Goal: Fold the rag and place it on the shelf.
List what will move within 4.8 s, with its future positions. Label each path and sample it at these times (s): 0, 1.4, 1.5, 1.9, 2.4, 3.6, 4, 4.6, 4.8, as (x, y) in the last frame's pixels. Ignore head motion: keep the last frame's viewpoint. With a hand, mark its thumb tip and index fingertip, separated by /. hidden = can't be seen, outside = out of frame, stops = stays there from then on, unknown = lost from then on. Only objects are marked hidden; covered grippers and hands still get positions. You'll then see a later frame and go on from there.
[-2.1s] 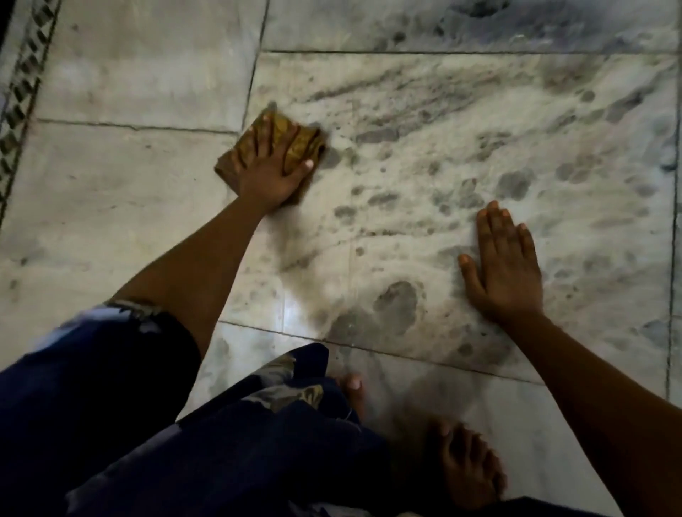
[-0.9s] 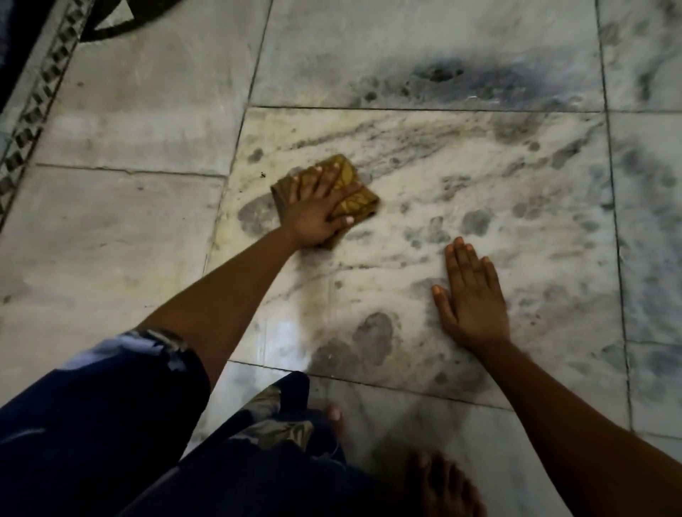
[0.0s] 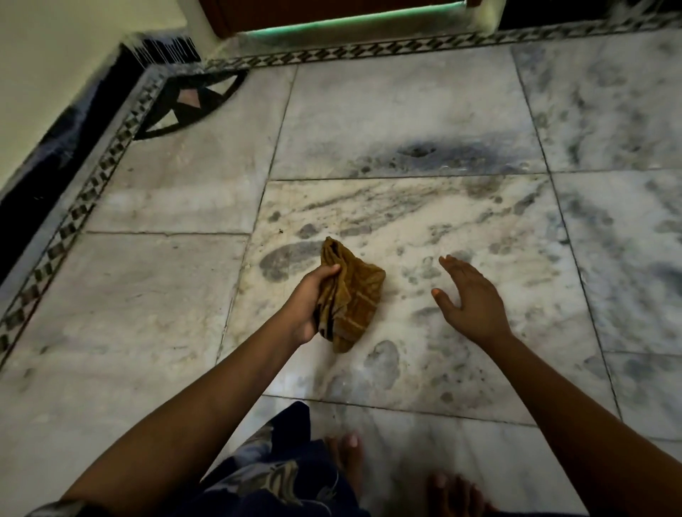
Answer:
mustard-brown patterned rag: (348, 294) outside outside hidden hidden hidden hidden hidden hidden
left hand: (339, 268)/(355, 276) outside outside unknown
right hand: (433, 288)/(442, 256) outside unknown

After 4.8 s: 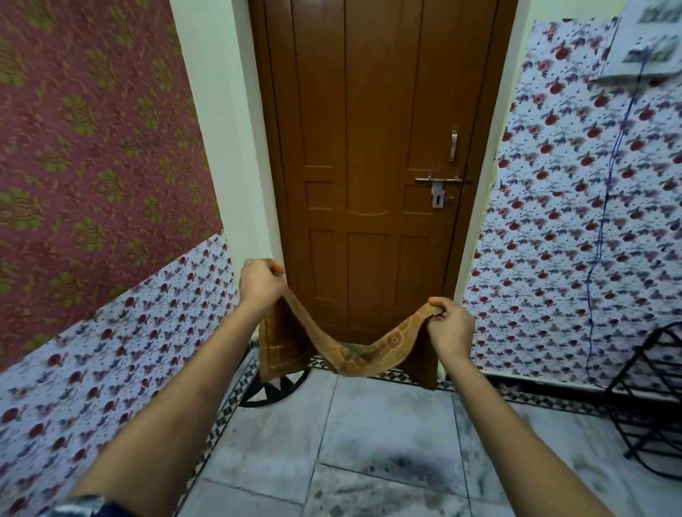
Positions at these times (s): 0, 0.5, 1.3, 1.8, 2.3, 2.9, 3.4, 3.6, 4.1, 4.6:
mustard-brown patterned rag: (350, 358) (361, 381) (363, 429) (344, 420) (357, 414) (330, 392) (333, 364) (326, 345) (345, 345) (347, 366)
left hand: (270, 278)/(281, 269) (286, 279)/(286, 278) (319, 337)/(311, 336) (350, 334)/(343, 337) (350, 334)/(351, 331) (334, 312)/(343, 309) (291, 270)/(304, 268) (276, 266)/(287, 265) (268, 277)/(277, 276) (304, 303)/(309, 301)
right hand: (435, 311)/(432, 299) (456, 295)/(456, 298) (418, 352)/(419, 357) (359, 344)/(356, 343) (356, 344)/(356, 339) (376, 327)/(369, 318) (367, 352)/(368, 355) (387, 337)/(385, 340) (413, 278)/(411, 277) (389, 305)/(386, 305)

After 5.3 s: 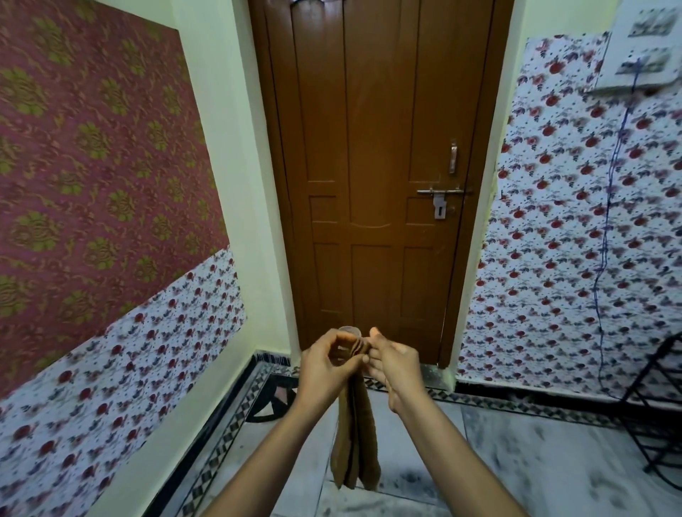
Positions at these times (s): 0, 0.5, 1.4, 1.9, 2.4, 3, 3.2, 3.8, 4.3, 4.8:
mustard-brown patterned rag: (355, 418) (344, 389) (343, 384) (367, 351) (367, 360) (359, 378) (351, 385) (354, 394) (417, 423) (615, 439)
left hand: (364, 355)/(362, 341) (325, 319)/(331, 310) (338, 314)/(335, 316) (372, 310)/(382, 311) (350, 322)/(358, 321) (344, 362)/(332, 353) (342, 358)/(333, 358) (334, 363)/(332, 355) (395, 387)/(391, 380) (579, 404)/(567, 397)
right hand: (370, 329)/(363, 337) (364, 324)/(360, 319) (361, 317)/(357, 315) (387, 351)/(353, 357) (412, 350)/(369, 347) (379, 353)/(360, 358) (371, 363)/(364, 367) (374, 377)/(374, 379) (442, 405)/(441, 409) (640, 422)/(639, 424)

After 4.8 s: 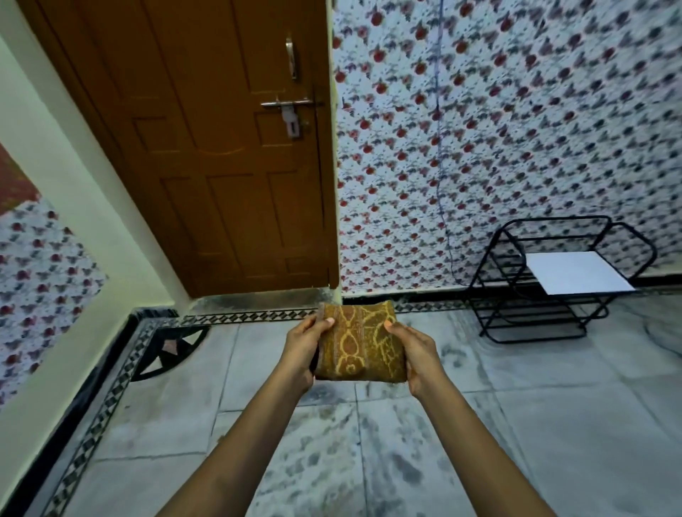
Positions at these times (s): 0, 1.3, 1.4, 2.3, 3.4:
mustard-brown patterned rag: (360, 342) (593, 218) (612, 217) (609, 234) (568, 255)
left hand: (332, 318)/(331, 313) (575, 204)/(566, 206) (592, 204)/(584, 207) (593, 228)/(590, 224) (562, 256)/(547, 255)
right hand: (380, 324)/(380, 325) (617, 206)/(613, 205) (635, 206)/(631, 204) (622, 229)/(615, 232) (582, 258)/(579, 252)

